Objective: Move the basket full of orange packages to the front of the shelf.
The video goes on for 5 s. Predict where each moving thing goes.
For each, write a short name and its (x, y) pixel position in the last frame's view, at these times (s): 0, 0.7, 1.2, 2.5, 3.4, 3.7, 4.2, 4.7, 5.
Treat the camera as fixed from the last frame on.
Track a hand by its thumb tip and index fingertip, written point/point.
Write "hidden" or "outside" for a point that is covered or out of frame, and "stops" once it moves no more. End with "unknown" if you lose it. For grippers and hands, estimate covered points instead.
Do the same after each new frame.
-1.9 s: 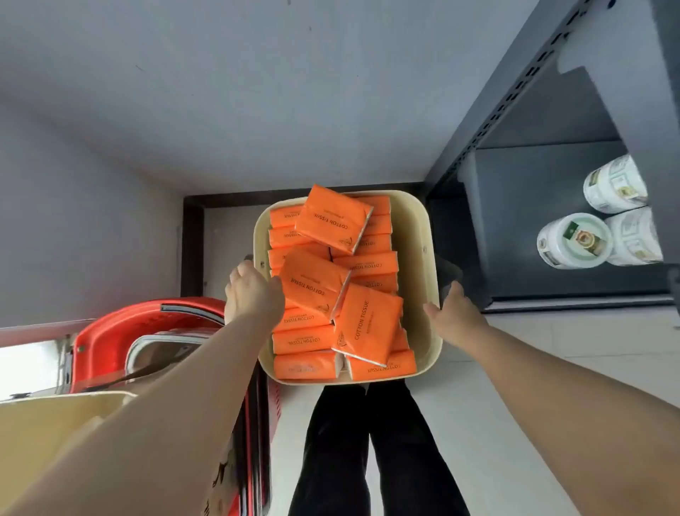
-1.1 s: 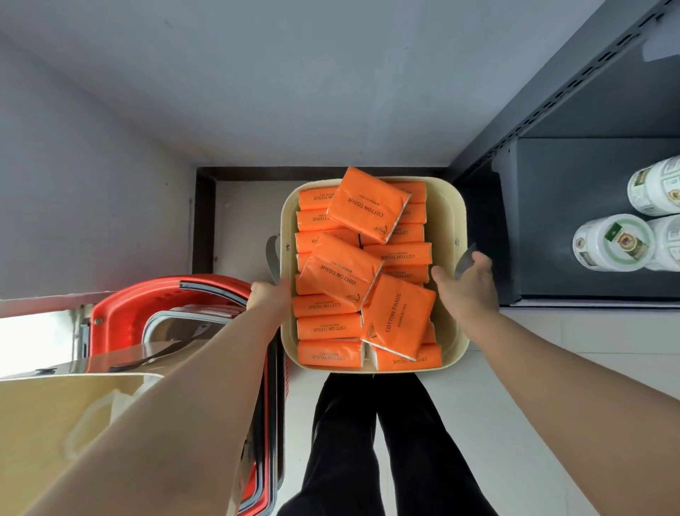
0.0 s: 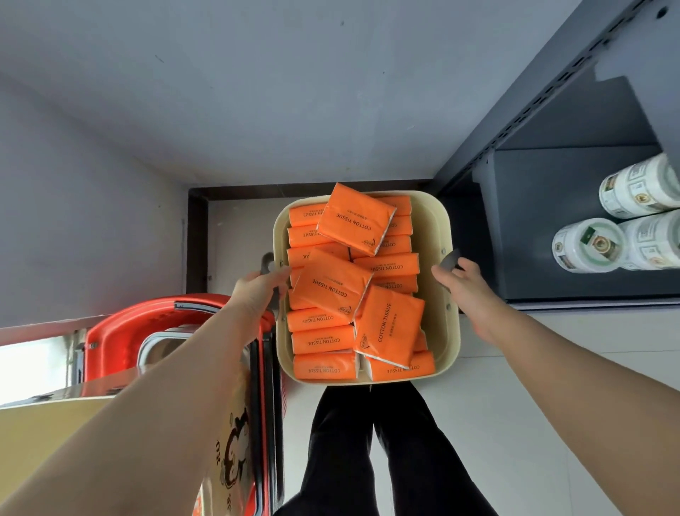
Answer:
beige basket with gray handles: (365, 288) (389, 349) outside outside outside outside outside outside outside
orange cotton tissue pack: (356, 219) (403, 276) (612, 504) outside outside outside outside outside outside
orange cotton tissue pack: (333, 285) (356, 341) (482, 498) outside outside outside outside outside outside
orange cotton tissue pack: (389, 326) (422, 397) outside outside outside outside outside outside outside
left hand: (292, 271)/(289, 283) (318, 331)/(304, 339) (468, 506)/(445, 490) outside outside outside outside outside outside
right hand: (433, 263)/(460, 256) (498, 340)/(518, 318) outside outside outside outside outside outside outside

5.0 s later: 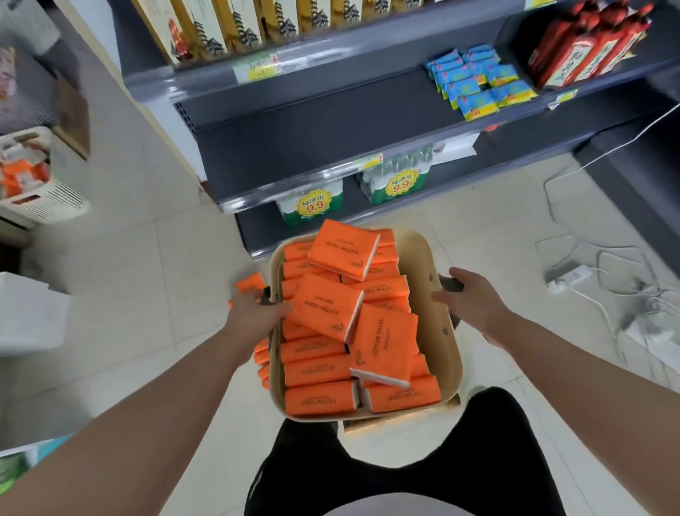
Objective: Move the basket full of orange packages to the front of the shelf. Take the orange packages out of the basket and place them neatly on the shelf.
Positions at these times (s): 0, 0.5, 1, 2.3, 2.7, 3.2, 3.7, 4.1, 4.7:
beige basket with gray handles: (363, 325) (418, 230) (449, 198) (449, 214) (448, 219) stops
orange cotton tissue pack: (344, 250) (394, 168) (424, 144) (435, 182) (432, 185) (440, 188) (434, 185) (425, 189) (444, 185)
orange cotton tissue pack: (325, 307) (378, 233) (412, 201) (427, 217) stops
orange cotton tissue pack: (384, 345) (439, 250) (467, 213) (461, 224) stops
left hand: (300, 306)/(285, 307) (355, 230)/(340, 233) (392, 197)/(381, 196) (421, 212)/(406, 213) (410, 211)/(397, 212) (427, 202)/(423, 191) (421, 188)/(414, 181) (413, 200)/(410, 191) (418, 209)/(415, 198)
right hand: (432, 296)/(441, 282) (464, 205)/(469, 202) (487, 170)/(499, 161) (469, 199)/(470, 197) (465, 192)/(470, 196) (458, 198)/(446, 193) (444, 186)/(438, 179) (429, 189)/(432, 177) (452, 190)/(444, 175)

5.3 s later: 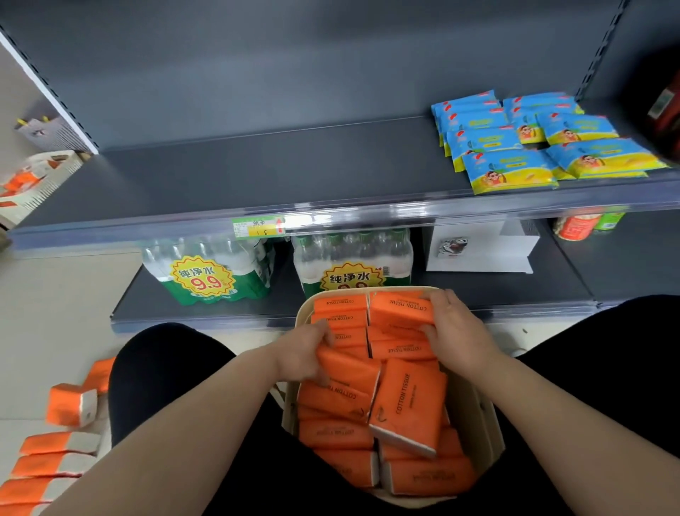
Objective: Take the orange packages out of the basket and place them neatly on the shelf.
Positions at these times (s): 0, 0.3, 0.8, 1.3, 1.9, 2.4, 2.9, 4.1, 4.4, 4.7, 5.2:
orange cotton tissue pack: (403, 311) (417, 287) (422, 196) (416, 152) (407, 152) (399, 147) (378, 116) (379, 111) stops
orange cotton tissue pack: (341, 384) (330, 299) (325, 188) (361, 113) (382, 103) (380, 97) (379, 83) stops
left hand: (327, 379)/(332, 341) (320, 308)/(315, 278) (307, 194)/(301, 168) (347, 107)/(347, 89) (360, 96)/(368, 77) (345, 90)/(355, 67) (318, 101)/(331, 85) (319, 156)/(333, 135) (327, 279)/(342, 260) (330, 337)/(346, 316) (334, 344)/(350, 325)
right hand: (420, 321)/(422, 295) (438, 297)/(440, 267) (451, 193)/(444, 156) (437, 143)/(430, 110) (426, 139)/(420, 109) (416, 130)/(411, 101) (401, 99)/(389, 77) (392, 182)/(392, 148) (399, 288)/(395, 256) (409, 340)/(415, 310) (399, 379)/(426, 351)

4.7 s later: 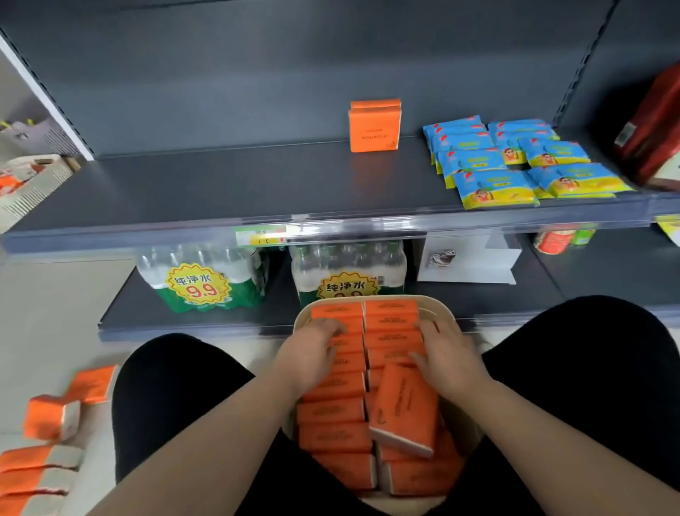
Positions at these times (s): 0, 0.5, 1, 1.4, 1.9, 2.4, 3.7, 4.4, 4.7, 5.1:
orange cotton tissue pack: (405, 409) (402, 407) (385, 412) (393, 344) (400, 337) (393, 338) (433, 181) (410, 162) (405, 170) (380, 156)
orange cotton tissue pack: hidden hidden hidden (339, 364) (339, 362) (343, 364) (348, 170) (383, 129) (381, 133) (376, 119)
left hand: (332, 343)/(346, 324) (334, 350)/(350, 332) (332, 348)/(346, 330) (324, 343)/(335, 324) (339, 376)/(332, 367) (348, 380)/(335, 368) (337, 177)/(328, 144) (370, 129)/(376, 106) (367, 134)/(372, 108) (328, 129)/(331, 103)
right hand: (406, 347)/(411, 318) (397, 384)/(421, 358) (376, 404)/(397, 377) (408, 353)/(398, 317) (410, 345)/(409, 310) (405, 344)/(403, 311) (460, 187)/(451, 150) (438, 158)/(422, 125) (431, 164)/(415, 134) (401, 150)/(384, 123)

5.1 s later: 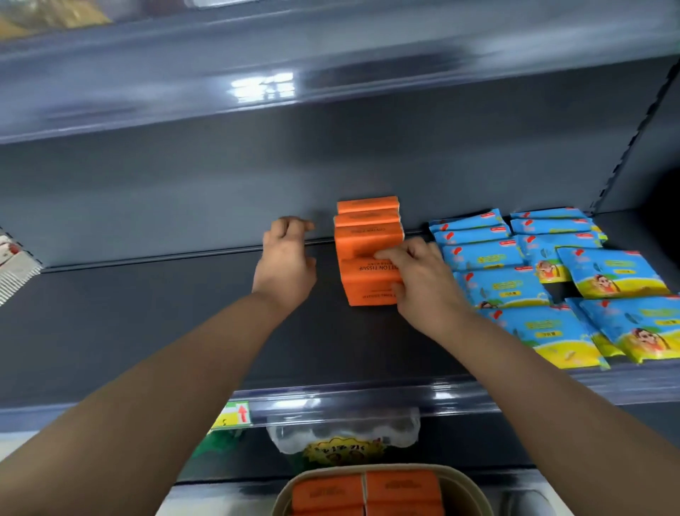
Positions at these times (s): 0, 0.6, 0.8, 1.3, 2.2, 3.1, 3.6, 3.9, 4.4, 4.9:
orange cotton tissue pack: (375, 280) (368, 264) (369, 265) (370, 250) stops
orange cotton tissue pack: hidden hidden hidden outside outside outside outside outside outside (434, 473)
orange cotton tissue pack: hidden hidden hidden outside outside outside outside outside outside (300, 457)
left hand: (304, 257)/(307, 223) (293, 280)/(298, 249) (298, 283)/(303, 250) (283, 366)/(290, 321) outside outside outside outside outside (263, 479)/(247, 418)
right hand: (402, 286)/(378, 250) (382, 265)/(369, 228) (387, 270)/(374, 228) (412, 360)/(405, 309) outside outside outside outside outside (468, 512)/(452, 440)

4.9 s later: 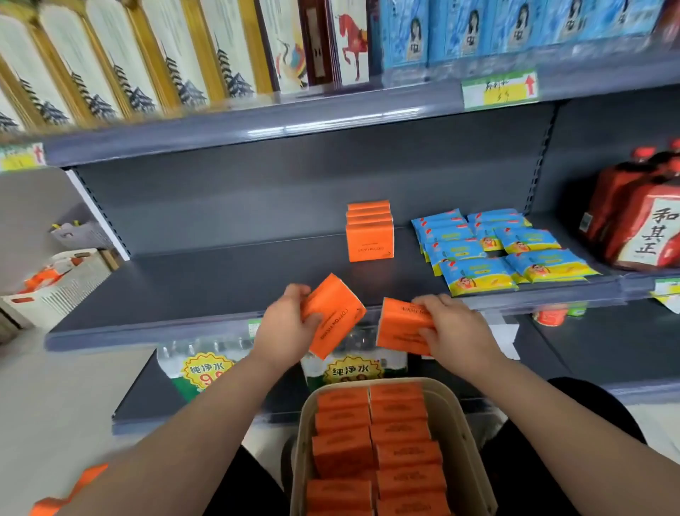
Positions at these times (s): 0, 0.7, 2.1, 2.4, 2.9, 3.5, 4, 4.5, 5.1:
orange cotton tissue pack: (407, 326) (414, 270) (371, 258) stops
orange cotton tissue pack: (333, 314) (372, 251) (371, 234) stops
left hand: (316, 310)/(306, 285) (365, 243)/(365, 226) (318, 258)/(323, 242) (316, 264)/(323, 248) (326, 392)/(339, 376) (329, 436)/(339, 419) (329, 435)/(340, 419) (333, 437)/(344, 419) (339, 443)/(343, 429)
right hand: (420, 324)/(413, 294) (428, 264)/(417, 239) (379, 253)/(371, 233) (388, 263)/(375, 236) (404, 374)/(386, 348) (409, 448)/(397, 430) (407, 447)/(398, 434) (405, 430)/(399, 402) (419, 424)/(404, 388)

